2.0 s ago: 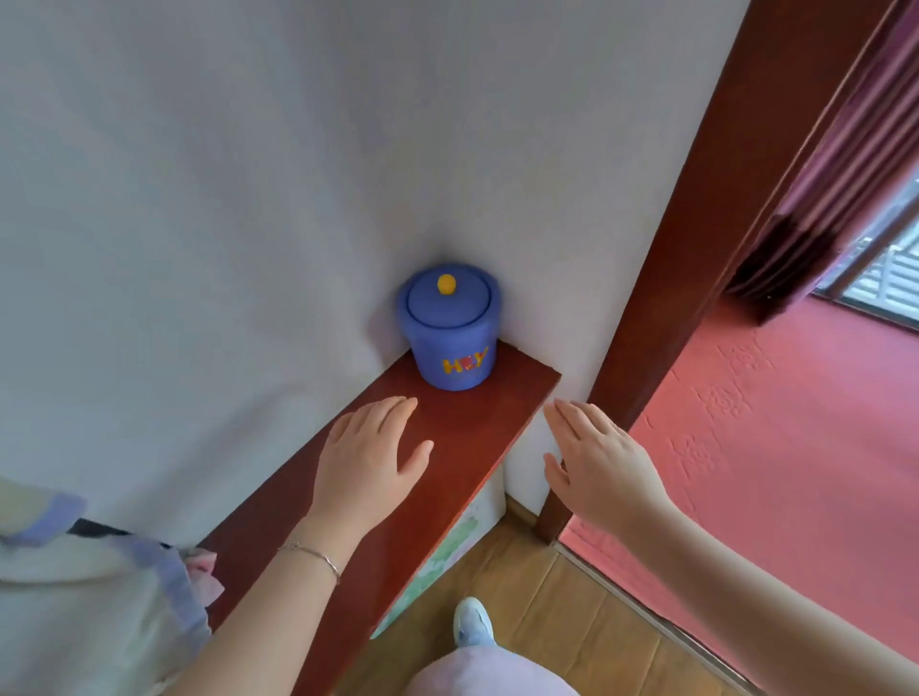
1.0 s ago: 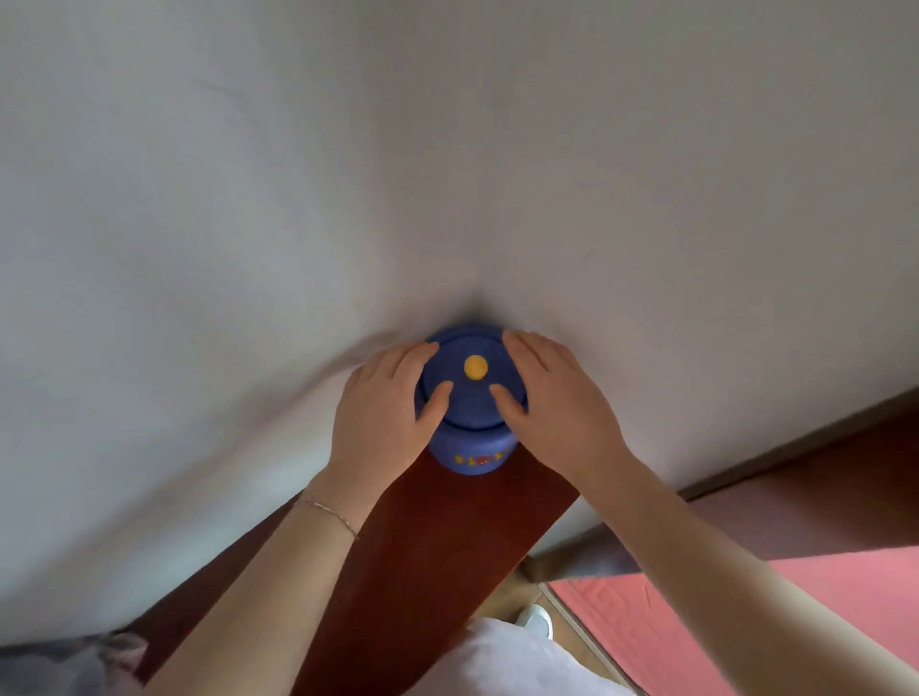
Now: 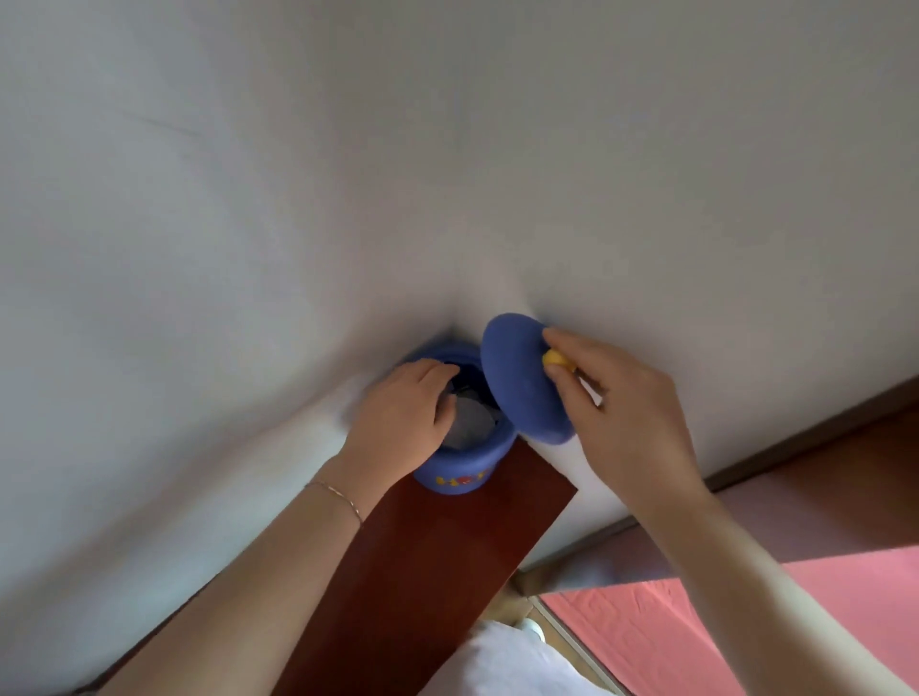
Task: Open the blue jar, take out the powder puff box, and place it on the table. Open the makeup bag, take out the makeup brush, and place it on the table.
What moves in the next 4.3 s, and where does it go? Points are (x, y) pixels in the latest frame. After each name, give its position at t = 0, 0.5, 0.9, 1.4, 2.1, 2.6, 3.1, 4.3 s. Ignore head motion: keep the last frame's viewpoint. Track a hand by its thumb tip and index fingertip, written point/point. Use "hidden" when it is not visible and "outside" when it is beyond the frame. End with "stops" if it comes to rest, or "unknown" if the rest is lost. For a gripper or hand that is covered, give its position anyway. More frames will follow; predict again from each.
blue jar lid with yellow knob: (530, 377) (552, 417) (548, 413) (510, 397) (454, 402) (451, 403) (444, 408) hidden
round white powder puff box: (467, 423) (470, 424) (474, 418) (442, 395) (309, 584) (314, 596) (319, 589) (319, 589)
left hand: (452, 391)/(452, 369) (468, 400)/(458, 416) (476, 396)/(466, 406) (431, 368)/(445, 349) (280, 559)/(291, 542) (278, 580)/(289, 560) (280, 590)/(265, 552) outside
right hand: (553, 365)/(541, 330) (578, 408)/(562, 371) (572, 398)/(556, 364) (535, 385)/(520, 355) (464, 384)/(449, 363) (453, 396)/(448, 380) (407, 451)/(404, 399) outside

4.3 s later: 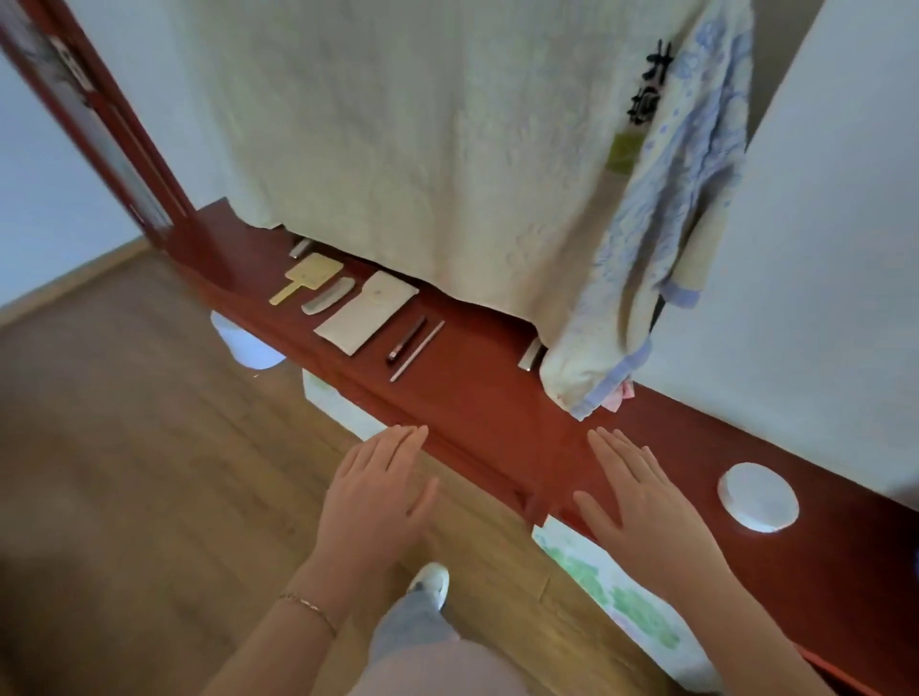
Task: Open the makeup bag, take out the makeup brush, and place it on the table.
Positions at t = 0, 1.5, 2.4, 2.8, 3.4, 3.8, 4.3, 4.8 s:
cream makeup bag with snap flap: (368, 311) (368, 311) (342, 272) (348, 277) (345, 280) (338, 281) (346, 307) (333, 318)
left hand: (433, 478)/(421, 439) (366, 356)/(376, 319) (330, 293)/(345, 255) (346, 291)/(353, 251) (331, 295)/(346, 249) (327, 301)/(344, 252) (324, 314)/(344, 275) (310, 328)/(327, 295)
right hand: (578, 489)/(586, 423) (384, 314)/(403, 294) (364, 247)/(367, 244) (368, 252)/(367, 245) (427, 233)/(426, 241) (389, 248)/(388, 249) (388, 281)/(388, 277) (493, 299)/(495, 273)

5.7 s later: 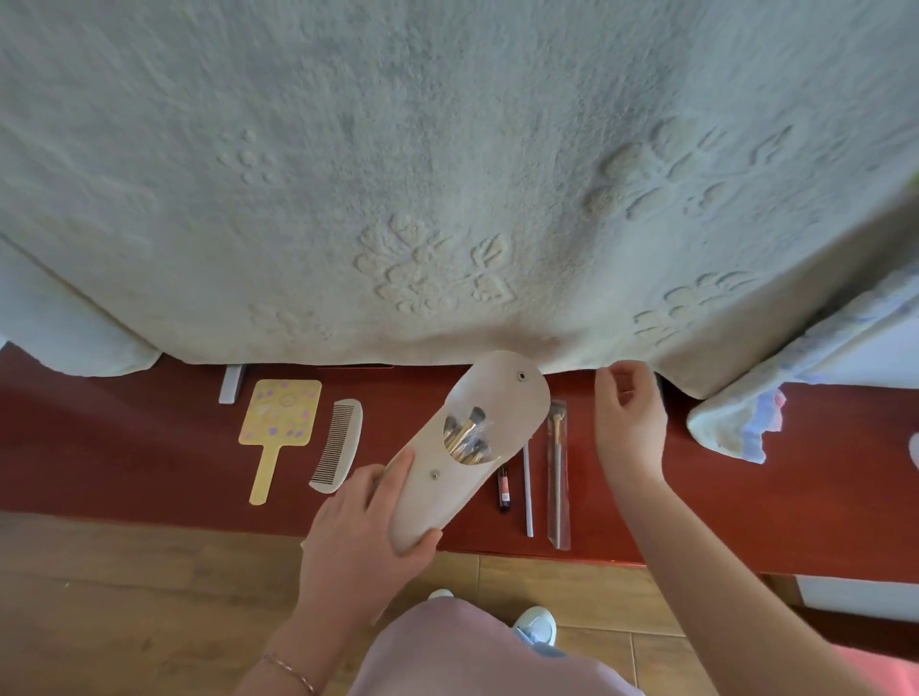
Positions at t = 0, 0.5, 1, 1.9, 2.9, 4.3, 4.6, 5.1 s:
cream makeup bag with snap flap: (429, 485) (447, 481) (418, 484) (439, 479) (438, 525) (434, 500) (432, 503) (410, 484)
slimmer makeup brush in clear sleeve: hidden (506, 425) (612, 473) (590, 476) stops
left hand: (433, 533)/(405, 455) (449, 528)/(425, 449) (424, 528)/(394, 454) (446, 524)/(416, 445) (456, 485)/(433, 477) (431, 452)/(435, 451) (428, 454)/(430, 454) (410, 436)/(387, 435)
right hand: (602, 369)/(596, 373) (531, 404)/(525, 401) (609, 397)/(601, 398) (593, 389)/(588, 385) (483, 471)/(453, 464) (425, 453)/(445, 423) (432, 454)/(444, 426) (448, 465)/(438, 444)

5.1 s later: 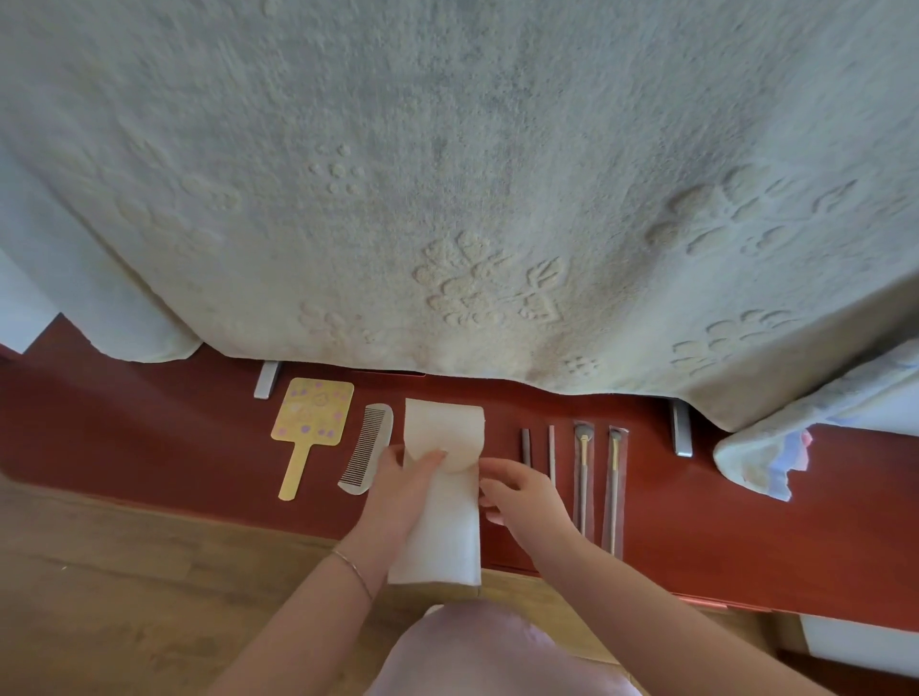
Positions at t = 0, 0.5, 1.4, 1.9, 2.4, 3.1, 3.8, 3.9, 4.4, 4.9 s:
cream makeup bag with snap flap: (441, 492) (454, 464) (443, 460) stops
black makeup pen with pink label: (526, 452) (526, 452) (526, 452) (521, 470) (537, 487) (525, 493) (522, 475) (519, 478) stops
short dark pen cap: hidden hidden hidden (513, 421) (520, 435) (486, 426) (508, 413) (505, 413) hidden hidden
thin pale pink makeup pencil: (551, 459) (551, 459) (551, 459) (551, 459) (551, 459) (551, 459) (551, 459) (551, 459) (551, 459) (591, 465)
left hand: (444, 445)/(419, 442) (455, 430)/(440, 426) (467, 555)/(475, 485) (496, 426)/(505, 418) (512, 415)/(527, 427) (490, 414)/(486, 403) (521, 411)/(507, 402) (516, 413)/(504, 403) (512, 410)/(510, 393) (517, 411)/(519, 408)
right hand: (481, 476)/(470, 456) (474, 489)/(464, 458) (518, 466)/(538, 460) (513, 461)/(505, 467) (518, 484)/(509, 495) (513, 481)/(526, 493) (513, 461)/(530, 467) (510, 463)/(529, 469) (527, 453)/(546, 464) (549, 467)/(552, 479)

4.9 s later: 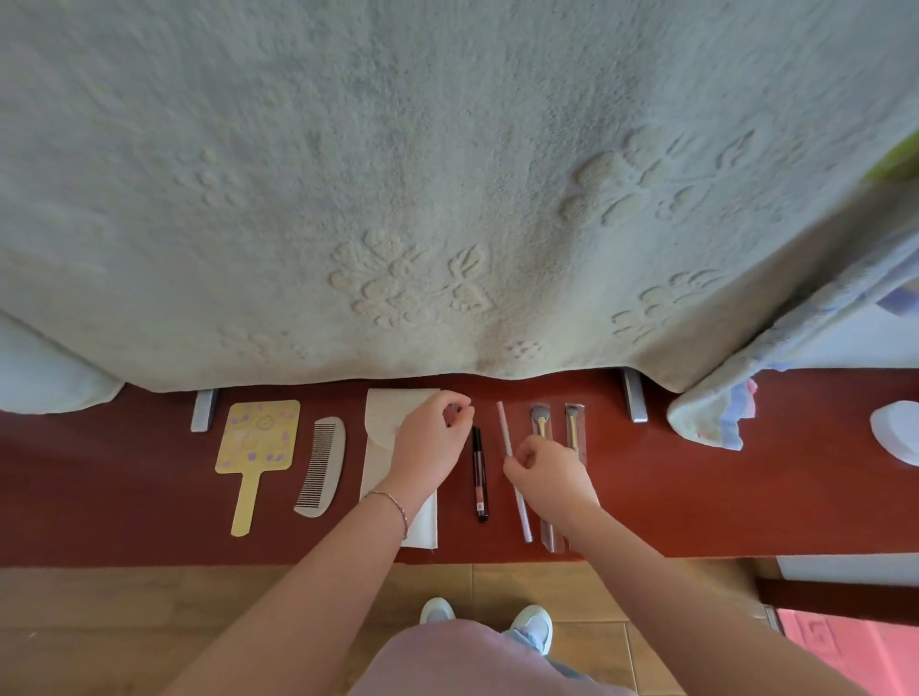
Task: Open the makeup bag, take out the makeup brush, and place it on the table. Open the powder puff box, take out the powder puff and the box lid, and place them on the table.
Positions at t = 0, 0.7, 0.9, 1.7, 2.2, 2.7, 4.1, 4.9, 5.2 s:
thin pale pink makeup pencil: (514, 472) (531, 484) (533, 477) (558, 477) (532, 471) (527, 470) hidden hidden hidden
small pale pink pencil cap: (501, 413) (496, 404) (492, 400) (475, 406) (489, 401) (489, 405) hidden hidden hidden
left hand: (469, 405)/(471, 400) (502, 405)/(514, 419) (497, 398)/(511, 411) (481, 397)/(482, 405) (492, 392)/(491, 385) (495, 394)/(489, 384) outside outside outside
right hand: (509, 456)/(513, 467) (514, 452)/(498, 465) (512, 447)/(503, 465) (540, 455)/(552, 473) (518, 451)/(524, 462) (506, 453)/(517, 456) outside outside outside

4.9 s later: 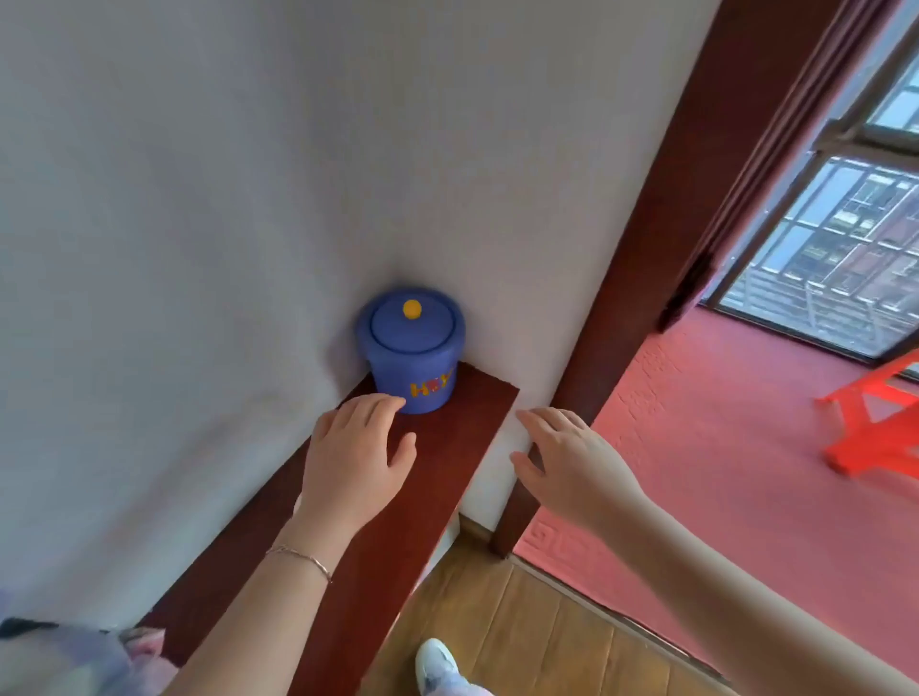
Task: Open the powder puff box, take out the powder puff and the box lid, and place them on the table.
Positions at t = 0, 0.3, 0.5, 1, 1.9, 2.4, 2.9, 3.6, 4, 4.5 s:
round white powder puff box: (330, 509) (330, 509) (330, 509) (330, 509) (300, 462) (327, 386) (286, 413) outside outside outside
left hand: (406, 434)/(395, 410) (389, 373)/(378, 358) (386, 357)/(375, 345) (328, 429)/(305, 425) (249, 474)/(292, 460) (274, 359)/(336, 357) (220, 391)/(317, 370) outside outside outside
right hand: (510, 443)/(513, 397) (462, 356)/(464, 326) (442, 333)/(441, 304) (353, 387)/(333, 357) (310, 487)/(264, 420) (327, 416)/(284, 337) (332, 346)/(274, 326) outside outside outside

